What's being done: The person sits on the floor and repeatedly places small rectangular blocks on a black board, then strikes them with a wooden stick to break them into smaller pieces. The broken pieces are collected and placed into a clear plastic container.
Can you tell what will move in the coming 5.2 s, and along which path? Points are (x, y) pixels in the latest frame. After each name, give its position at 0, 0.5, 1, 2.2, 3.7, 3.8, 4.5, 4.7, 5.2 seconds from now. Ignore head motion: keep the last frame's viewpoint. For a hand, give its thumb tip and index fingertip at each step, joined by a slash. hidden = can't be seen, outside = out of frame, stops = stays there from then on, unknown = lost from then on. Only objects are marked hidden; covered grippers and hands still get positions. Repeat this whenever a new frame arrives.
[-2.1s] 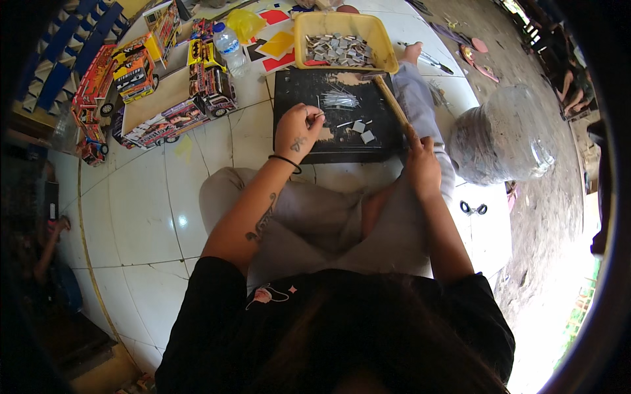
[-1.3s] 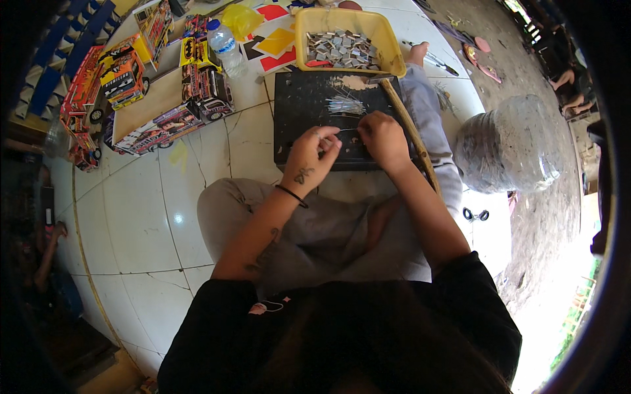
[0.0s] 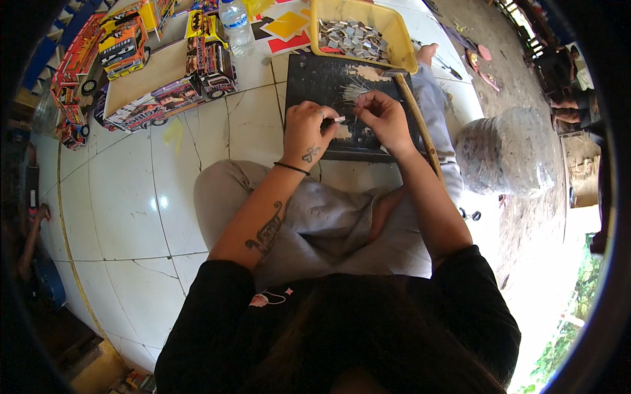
wooden-handled hammer: (418, 118) (418, 118) (418, 118) (403, 140) (440, 152) (440, 152) (440, 152) (440, 152) (417, 136)
small grey square tile: (338, 119) (338, 118) (338, 116) hidden (352, 186) (353, 187) (354, 170) (355, 165) hidden
thin metal pin: (355, 116) (343, 113) hidden hidden (372, 167) (373, 168) (381, 165) (372, 143) hidden
left hand: (335, 124)/(335, 116) (334, 124)/(331, 118) (336, 121)/(333, 115) (338, 114)/(335, 115) (367, 165)/(372, 184) (367, 166)/(373, 186) (373, 169)/(374, 191) (366, 156)/(370, 161) (344, 115)/(342, 111)
right hand: (354, 110)/(357, 105) (345, 110)/(350, 108) (343, 114)/(346, 109) (421, 197)/(423, 170) (380, 160)/(377, 157) (382, 161)/(379, 158) (390, 151)/(381, 163) (380, 137)/(377, 141) (409, 169)/(424, 147)

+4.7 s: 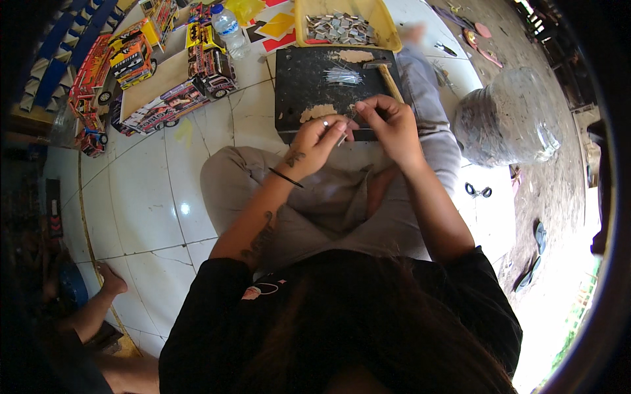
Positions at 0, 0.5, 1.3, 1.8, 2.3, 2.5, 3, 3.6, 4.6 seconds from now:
wooden-handled hammer: (396, 95) (401, 106) (373, 105) (370, 117) (406, 93) (407, 97) (404, 90) stops
small grey square tile: (341, 139) hidden hidden hidden (329, 77) hidden hidden hidden hidden
small grey square tile: (372, 119) (372, 119) (372, 119) (372, 119) (372, 119) (372, 119) (367, 118) (319, 92) (326, 99)
thin metal pin: hidden hidden hidden hidden hidden hidden hidden (342, 68) (331, 90)
left hand: (345, 126)/(352, 132) (330, 96)/(328, 93) (331, 93)/(327, 94) (330, 94)/(327, 93) (329, 63)/(325, 69) (339, 20)/(337, 24) (367, 127)/(367, 117) (325, 98)/(321, 90) (326, 104)/(324, 98)
right hand: (358, 107)/(357, 112) (403, 143)/(415, 119) (410, 166)/(406, 131) (406, 168)/(404, 136) (416, 131)/(422, 106) (414, 125)/(427, 99) (354, 85)/(348, 66) (348, 69)/(348, 66) (333, 88)/(336, 84)

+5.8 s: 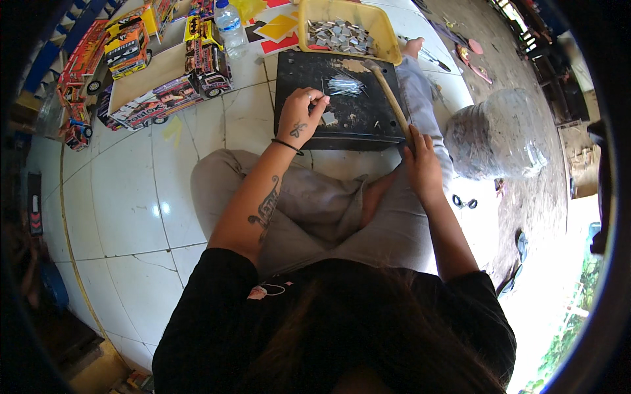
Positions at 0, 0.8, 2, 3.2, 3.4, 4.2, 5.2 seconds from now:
wooden-handled hammer: (396, 108) (394, 114) (394, 114) (378, 137) (382, 131) (404, 115) (404, 115)
small grey square tile: (328, 117) (328, 121) (326, 111) (329, 117) (329, 117) (346, 162) (348, 155)
thin metal pin: (322, 87) hidden hidden hidden hidden (356, 136) (362, 141)
left hand: (328, 101)/(322, 102) (327, 119)/(322, 115) (331, 115)/(326, 108) (331, 110)/(326, 112) (330, 111)/(326, 112) (354, 147)/(351, 147) (351, 154)/(354, 152)
right hand: (407, 150)/(413, 125) (349, 104)/(346, 104) (333, 109)/(335, 105) (406, 188)/(408, 154) (406, 187)/(408, 153) (363, 131)/(363, 124) (371, 129)/(369, 132)

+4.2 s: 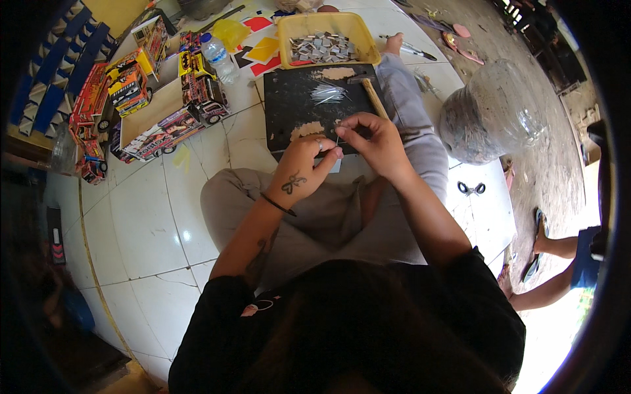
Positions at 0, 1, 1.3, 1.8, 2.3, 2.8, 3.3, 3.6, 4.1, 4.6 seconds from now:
wooden-handled hammer: (381, 110) (381, 110) (383, 116) (373, 128) (362, 137) (361, 136) (363, 134) (380, 110) (370, 123) (370, 123)
small grey square tile: (334, 164) (338, 158) (321, 125) hidden hidden hidden hidden (321, 123) hidden hidden
left hand: (336, 149)/(336, 150) (338, 157)/(342, 154) (329, 128)/(325, 125) (325, 116)/(319, 120) (325, 117)/(320, 119) (324, 118)/(320, 117) (324, 118)/(321, 117) (324, 122)/(322, 117) (311, 47)/(311, 50) (227, 183)/(210, 164)
right hand: (344, 133)/(344, 126) (353, 130)/(353, 133) (385, 152)/(393, 124) (404, 181)/(401, 152) (400, 185)/(395, 152) (396, 184)/(392, 151) (397, 177)/(392, 147) (398, 153)/(398, 124) (394, 155)/(408, 126) (423, 79)/(427, 71)

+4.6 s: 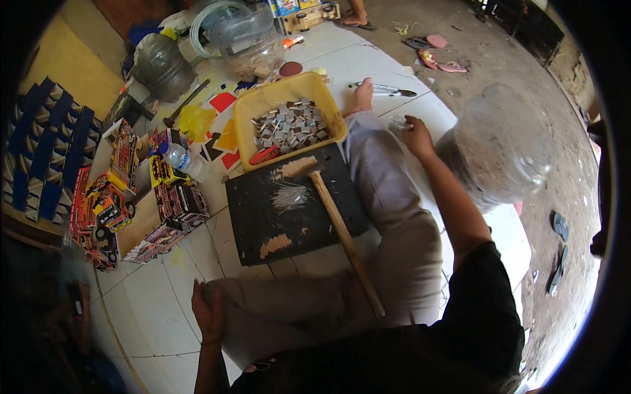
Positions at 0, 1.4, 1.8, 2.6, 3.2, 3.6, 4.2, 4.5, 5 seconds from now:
large clear plastic jug of tiles: (493, 146) (493, 146) (493, 146) (493, 146) (493, 146) (493, 146) (493, 146) (471, 163) (459, 206)
long-handled metal cutters: (386, 91) (357, 80) (183, 380) (214, 367) (162, 366) (132, 370) hidden hidden hidden
left hand: (217, 291)/(198, 275) (214, 300)/(204, 284) (189, 352)/(236, 328) (218, 354)/(221, 350) (168, 364)/(169, 361) (175, 368)/(174, 363) (179, 361)/(180, 356) (187, 342)/(186, 340) (317, 311)/(302, 283)
right hand: (403, 130)/(406, 116) (404, 109)/(400, 95) (273, 330)/(260, 341) (280, 339)/(254, 337) (290, 326)/(274, 322) (288, 330)/(272, 326) (332, 261)/(322, 246) (490, 149)/(515, 129) (434, 293)/(439, 289)

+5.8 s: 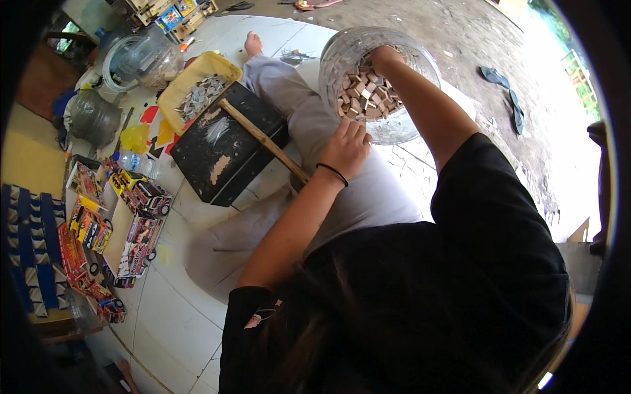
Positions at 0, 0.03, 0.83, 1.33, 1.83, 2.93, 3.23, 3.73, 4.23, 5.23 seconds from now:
large clear plastic jug of tiles: (379, 85) (380, 86) (369, 81) (369, 83) (369, 80) (375, 81) (377, 82) (378, 83) (390, 78) (393, 77)
right hand: (370, 62)/(375, 59) (373, 61)/(377, 59) (351, 63)/(358, 57) (375, 47)/(375, 43) (380, 42)/(383, 45) (366, 80)/(376, 71) (363, 72)/(367, 68) (361, 81)/(365, 77) (347, 109)/(339, 108) (175, 124)/(191, 124)

